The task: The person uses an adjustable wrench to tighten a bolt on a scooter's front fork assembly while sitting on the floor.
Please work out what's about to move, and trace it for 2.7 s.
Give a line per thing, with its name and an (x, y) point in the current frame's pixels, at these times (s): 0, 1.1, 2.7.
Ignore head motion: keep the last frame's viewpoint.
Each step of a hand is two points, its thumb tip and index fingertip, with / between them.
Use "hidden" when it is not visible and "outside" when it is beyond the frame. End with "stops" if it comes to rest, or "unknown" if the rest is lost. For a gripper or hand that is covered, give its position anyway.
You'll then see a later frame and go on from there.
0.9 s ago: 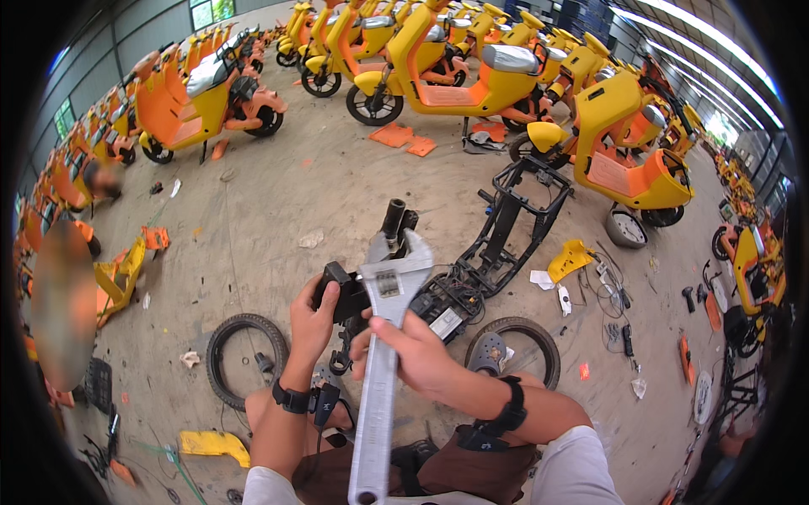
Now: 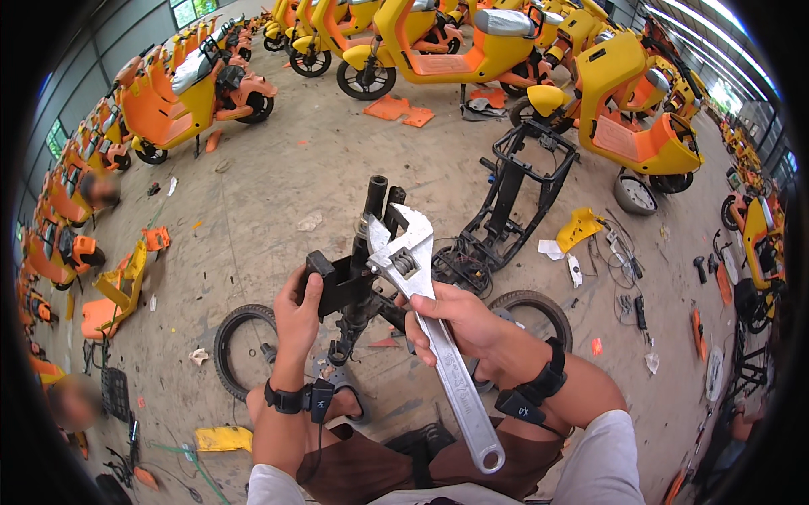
large silver adjustable wrench: (442, 341) (378, 352) (271, 311)
right hand: (417, 295)/(401, 306) (370, 304)/(360, 314) (290, 280)/(275, 285)

